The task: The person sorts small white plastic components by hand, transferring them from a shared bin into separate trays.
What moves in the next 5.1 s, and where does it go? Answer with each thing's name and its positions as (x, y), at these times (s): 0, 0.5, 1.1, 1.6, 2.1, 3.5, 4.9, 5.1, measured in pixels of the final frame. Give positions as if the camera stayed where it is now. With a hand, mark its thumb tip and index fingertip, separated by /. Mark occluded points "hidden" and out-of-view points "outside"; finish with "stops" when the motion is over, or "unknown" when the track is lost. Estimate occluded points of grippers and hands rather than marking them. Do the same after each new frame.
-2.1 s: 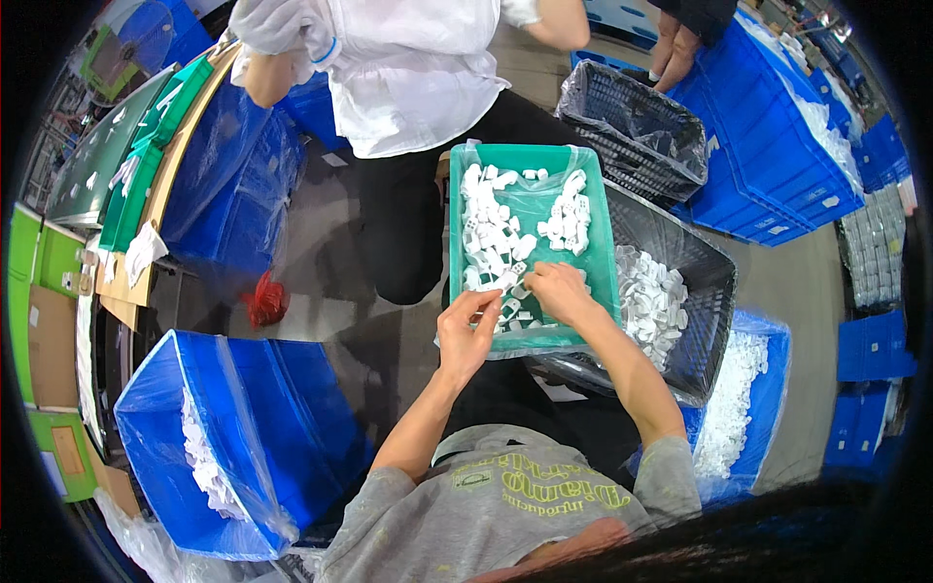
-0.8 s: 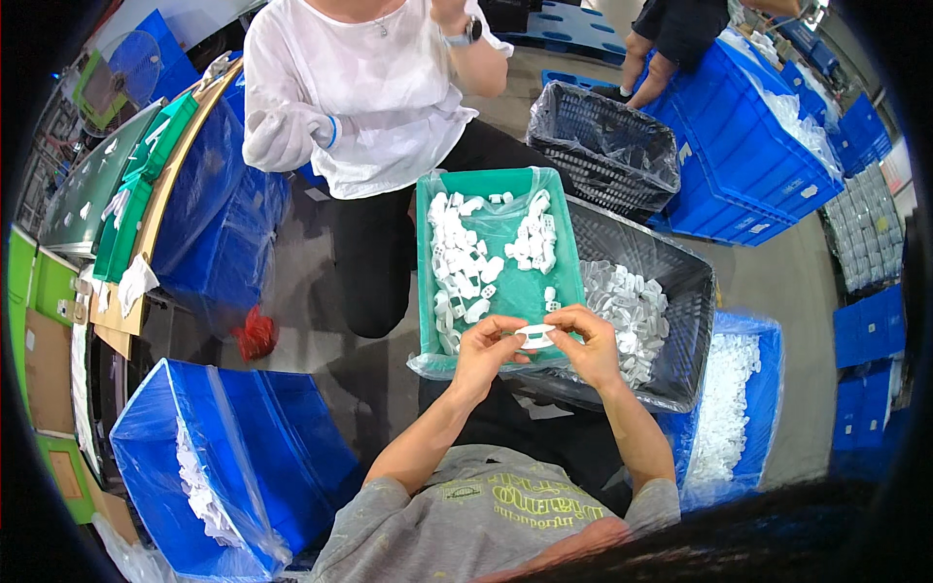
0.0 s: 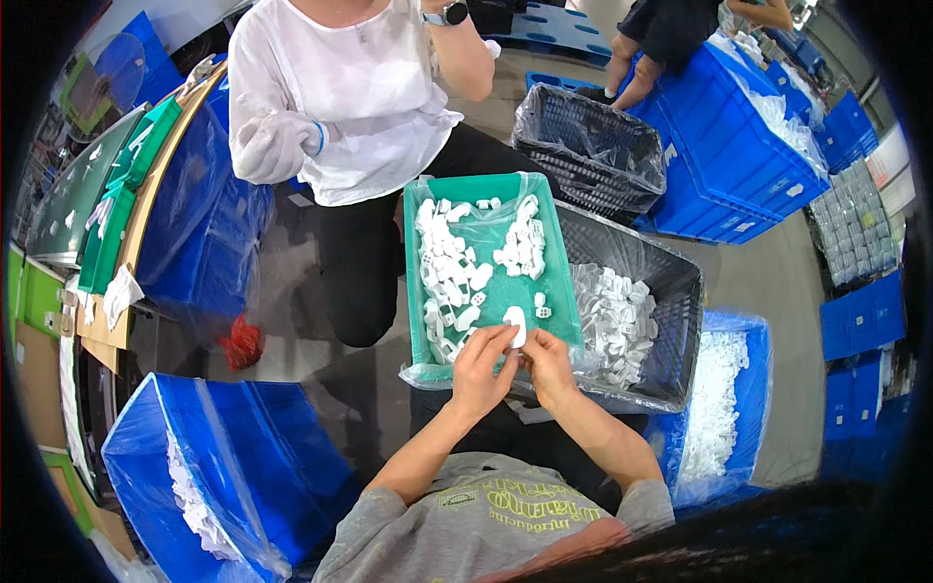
white plastic shell: (515, 325) (483, 326) (480, 321) (458, 318) (505, 336) (523, 340) stops
small white plastic button insert: (539, 299) (538, 303) (536, 309) (489, 314) (520, 336) (531, 343) (524, 342) (523, 345)
left hand: (509, 350)/(515, 329) (471, 334)/(473, 318) (469, 330)/(471, 314) (445, 328)/(446, 312) (491, 338)/(494, 323) (511, 347)/(514, 331) (511, 344)/(514, 329) unknown
right hand: (519, 336)/(515, 341) (538, 302)/(535, 299) (539, 303)/(534, 294) (498, 314)/(490, 306) (522, 347)/(524, 332) (541, 342)/(543, 338) (535, 342)/(531, 340) (532, 343)/(533, 341)

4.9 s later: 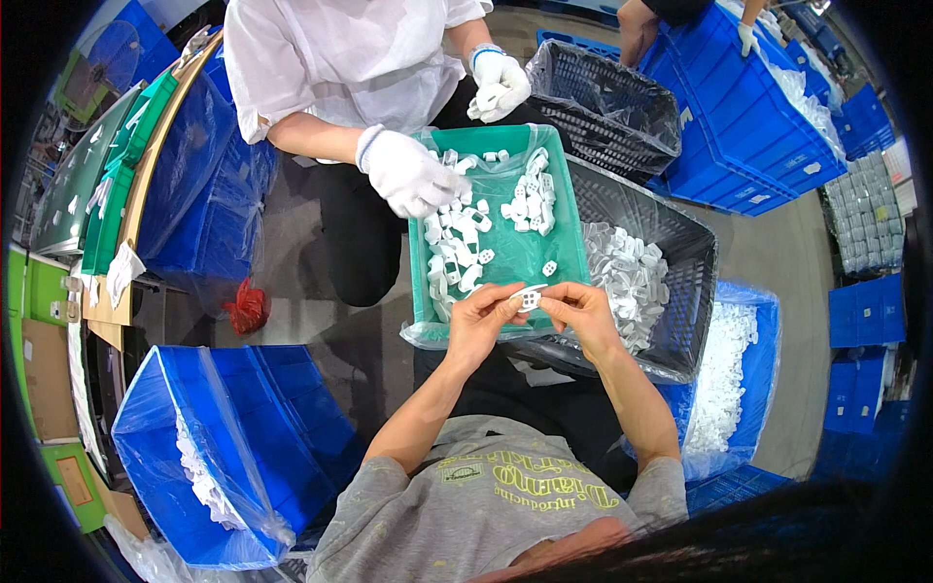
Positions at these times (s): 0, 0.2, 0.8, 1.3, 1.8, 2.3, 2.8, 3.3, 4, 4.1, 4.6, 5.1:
white plastic shell: (531, 297) (530, 296) (530, 295) (537, 304) (539, 297) (541, 301) (550, 319) (586, 297) hidden hidden hidden hidden
small white plastic button insert: (550, 268) (550, 268) (550, 268) (550, 268) (550, 268) (550, 268) (550, 268) (550, 268) (543, 283) (542, 285) (536, 296) (530, 301)
right hand: (543, 301)/(539, 298) (540, 302)/(540, 301) (541, 298)/(542, 291) (545, 310)/(546, 298) (549, 298)/(552, 291) (558, 300)/(558, 297) (566, 318)/(577, 319) (608, 303)/(611, 305) (555, 268)/(551, 263) (557, 271)/(552, 265) (530, 309)/(532, 288) (547, 309)/(534, 292)

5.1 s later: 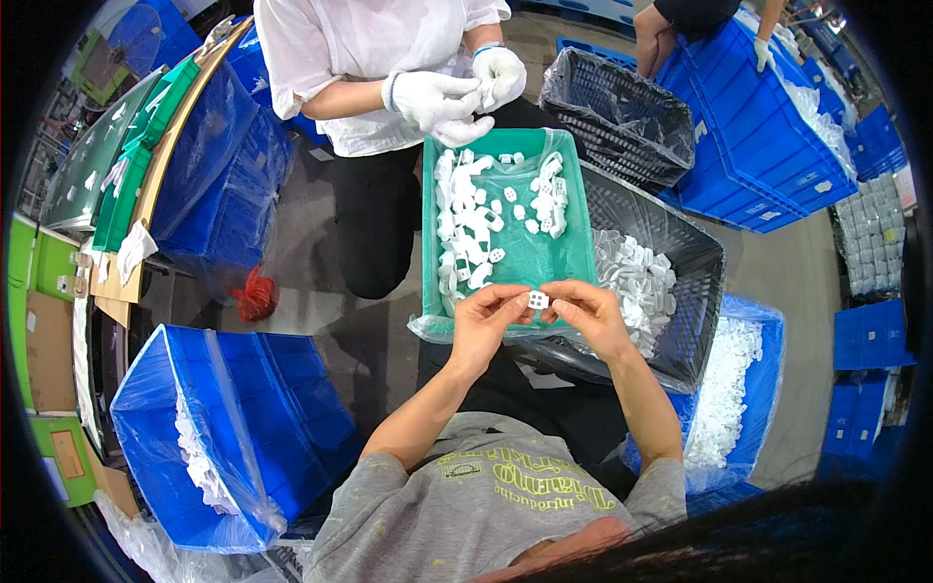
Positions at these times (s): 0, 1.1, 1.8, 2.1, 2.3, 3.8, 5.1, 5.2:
small white plastic button insert: (538, 300) (556, 308) (567, 299) (547, 332) (537, 339) (543, 310) hidden hidden
left hand: (523, 300)/(527, 290) (452, 251)/(453, 249) (533, 310)/(540, 294) (531, 309)/(516, 257) (531, 312)/(530, 276) (535, 307)/(538, 293) (507, 307)/(511, 296) (501, 305)/(504, 294)
right hand: (554, 308)/(542, 291) (556, 309)/(560, 301) (576, 299)/(576, 296) (553, 335)/(559, 325) (543, 345)/(550, 335) (554, 304)/(559, 295) (556, 280)/(551, 265) (514, 270)/(508, 258)

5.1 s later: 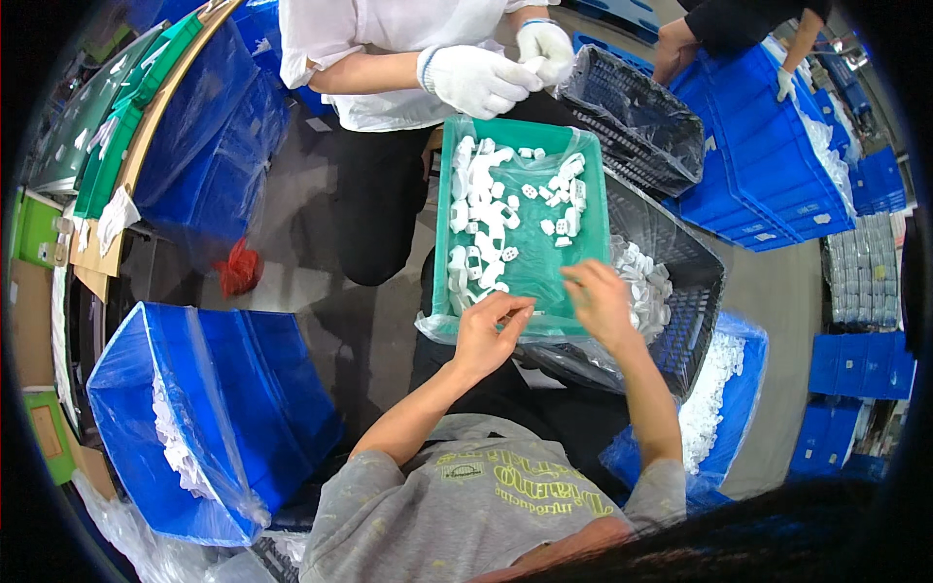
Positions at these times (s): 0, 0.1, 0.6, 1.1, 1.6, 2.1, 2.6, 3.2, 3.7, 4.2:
white plastic shell: hidden hidden (529, 254) (532, 311) (488, 294) (488, 282) (546, 298) (555, 300) (553, 310) (569, 310)
small white plastic button insert: (509, 254) (509, 254) (509, 254) (509, 254) (509, 254) (528, 251) (564, 303) (554, 315) hidden hidden
left hand: (524, 312)/(529, 302) (518, 310)/(522, 299) (502, 298)/(506, 282) (518, 315)/(533, 300) (471, 294)/(472, 282) (475, 284)/(477, 274) (535, 298)/(536, 283) (540, 310)/(545, 295) (541, 321)/(545, 308) (548, 315)/(555, 300)
right hand: (573, 287)/(570, 272) (528, 272)/(524, 259) (530, 269)/(533, 262) (551, 289)/(548, 290) (524, 252)/(521, 237) (525, 256)/(530, 246) (571, 305)/(573, 290) (562, 306)/(568, 304) (560, 317)/(558, 302) (582, 309)/(584, 300)

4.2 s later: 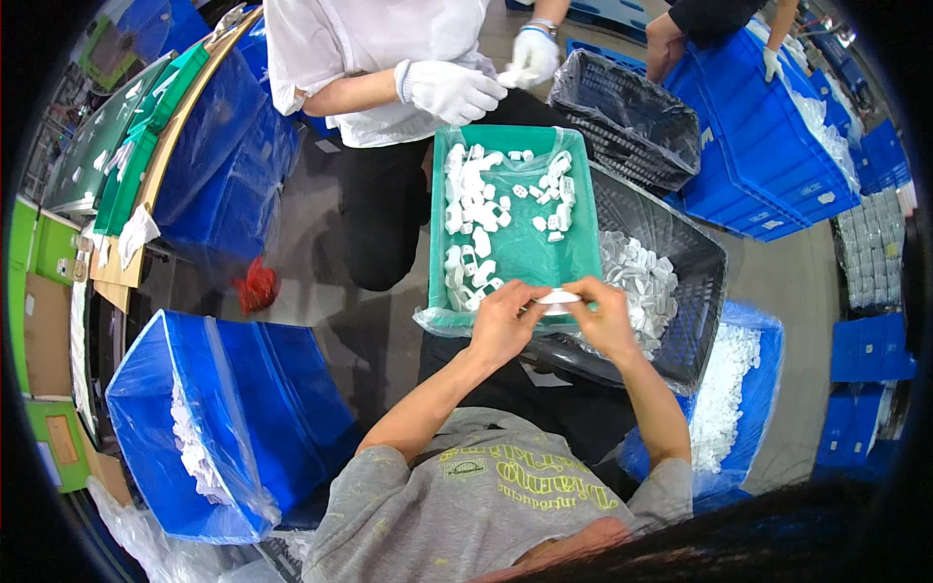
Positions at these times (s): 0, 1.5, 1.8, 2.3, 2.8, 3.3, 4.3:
small white plastic button insert: hidden (535, 290) (547, 296) (551, 292) (551, 291) (550, 296) (566, 296)
left hand: (537, 303)/(542, 288) (523, 301)/(526, 284) (539, 309)/(541, 286) (532, 308)/(543, 295) (492, 281)/(497, 267) (483, 299)/(485, 283) (531, 285)/(549, 279)
right hand: (572, 297)/(573, 287) (543, 300)/(541, 280) (555, 306)/(558, 283) (559, 293)/(553, 287) (557, 291)/(552, 282) (558, 295)/(553, 286) (577, 300)/(575, 286)

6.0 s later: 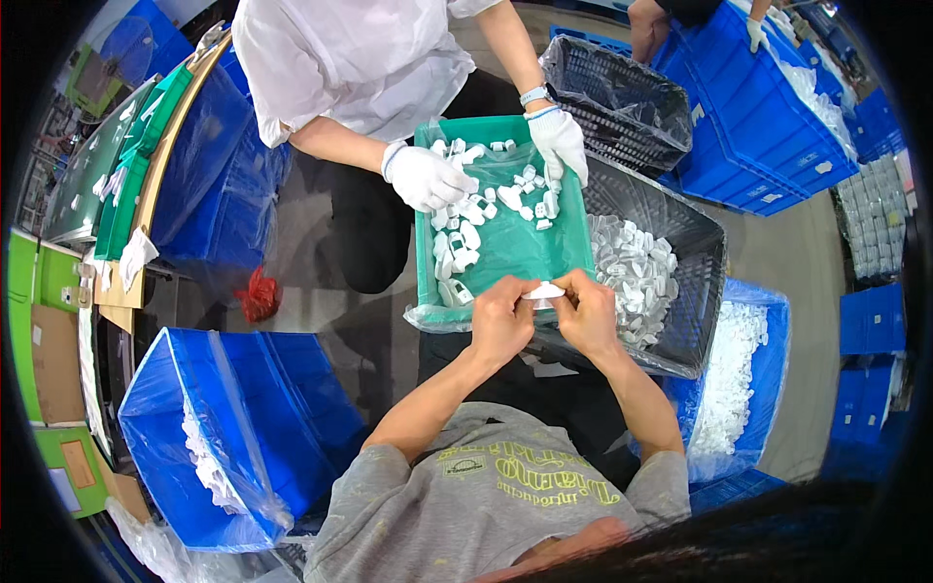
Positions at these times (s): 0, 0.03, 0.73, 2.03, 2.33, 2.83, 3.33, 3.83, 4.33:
white plastic shell: hidden hidden hidden (522, 267) (525, 269) (512, 271) (513, 271) (471, 257) (473, 260)
small white plastic button insert: hidden hidden hidden (533, 291) (533, 291) (533, 291) (533, 291) (533, 291) (536, 262)
left hand: (526, 296)/(534, 284) (527, 295)/(534, 284) (535, 286)/(543, 274) (450, 262)/(452, 252) (467, 271)/(468, 257) (504, 278)/(506, 261) (498, 283)/(499, 265) (457, 263)/(458, 251) (469, 267)/(471, 255)
right hand: (554, 293)/(558, 286) (556, 292)/(559, 285) (567, 286)/(572, 281) (537, 261)/(531, 245) (533, 270)/(536, 265) (524, 268)/(526, 262) (522, 271)/(512, 273) (539, 287)/(538, 275) (542, 265)/(540, 262)

